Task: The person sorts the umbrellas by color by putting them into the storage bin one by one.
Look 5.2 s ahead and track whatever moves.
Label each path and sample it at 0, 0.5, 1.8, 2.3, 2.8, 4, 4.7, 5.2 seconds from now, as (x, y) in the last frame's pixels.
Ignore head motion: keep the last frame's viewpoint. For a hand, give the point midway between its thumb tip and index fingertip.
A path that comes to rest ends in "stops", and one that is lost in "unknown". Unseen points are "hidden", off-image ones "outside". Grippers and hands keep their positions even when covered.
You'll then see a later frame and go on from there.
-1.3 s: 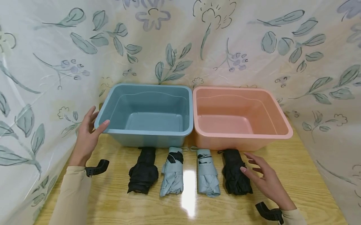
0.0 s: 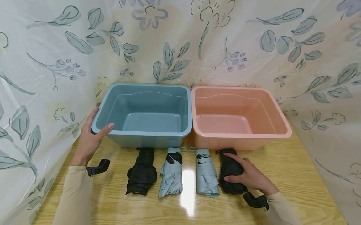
black folded umbrella: (232, 173) (229, 173) (241, 136) (227, 104) (212, 107) (204, 121) stops
right hand: (225, 166) (223, 166) (235, 139) (220, 102) (204, 104) (197, 119) (198, 120) (201, 118)

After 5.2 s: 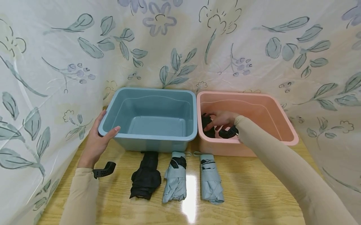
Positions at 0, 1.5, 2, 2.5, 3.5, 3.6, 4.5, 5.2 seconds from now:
light blue folded umbrella: (210, 179) (210, 179) (210, 179) (211, 178) (207, 179) (208, 180) (201, 166) (162, 119)
right hand: (206, 123) (226, 151) (219, 170) (207, 174) (201, 176) (202, 177) (195, 165) (155, 115)

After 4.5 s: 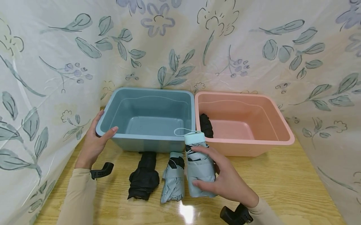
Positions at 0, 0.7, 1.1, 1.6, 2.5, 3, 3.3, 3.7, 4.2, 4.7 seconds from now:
light blue folded umbrella: (200, 166) (160, 119) (146, 110) (134, 112) (128, 117) (123, 118) (122, 120) (123, 123) (128, 125) (128, 125)
right hand: (193, 165) (154, 116) (140, 105) (129, 107) (124, 109) (119, 113) (119, 114) (117, 115) (120, 113) (128, 109)

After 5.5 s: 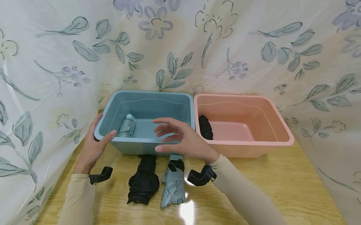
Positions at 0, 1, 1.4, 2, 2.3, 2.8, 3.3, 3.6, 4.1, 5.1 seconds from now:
light blue folded umbrella with black band: (174, 181) (172, 182) (170, 183) (171, 185) (175, 191) (177, 190) (171, 174) (162, 149) (145, 115) (135, 118)
right hand: (156, 135) (173, 177) (166, 178) (165, 180) (169, 183) (172, 184) (164, 168) (154, 143) (138, 107) (129, 112)

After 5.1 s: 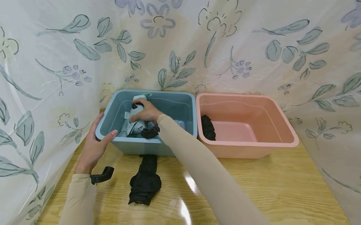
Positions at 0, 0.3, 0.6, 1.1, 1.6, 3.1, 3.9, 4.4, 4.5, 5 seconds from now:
light blue folded umbrella with black band: (137, 117) (136, 120) (136, 123) (135, 128) stops
black folded umbrella: (146, 181) (146, 181) (146, 181) (146, 181) (146, 181) (146, 181) (142, 181) (139, 183) (139, 184) (148, 190)
right hand: (131, 111) (131, 114) (131, 118) (130, 124) (135, 118) (150, 161) (138, 175) (133, 180) (133, 182) (143, 184)

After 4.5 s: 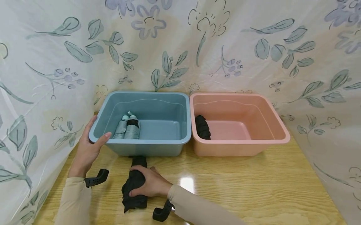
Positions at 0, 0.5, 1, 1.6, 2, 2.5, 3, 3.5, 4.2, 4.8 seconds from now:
black folded umbrella: (135, 184) (144, 190) (163, 195) (200, 182) (226, 147) (231, 113) (222, 116) (221, 124) (217, 127) (214, 129)
right hand: (130, 182) (140, 183) (159, 184) (198, 168) (227, 136) (229, 106) (218, 110) (214, 118) (210, 125) (208, 124)

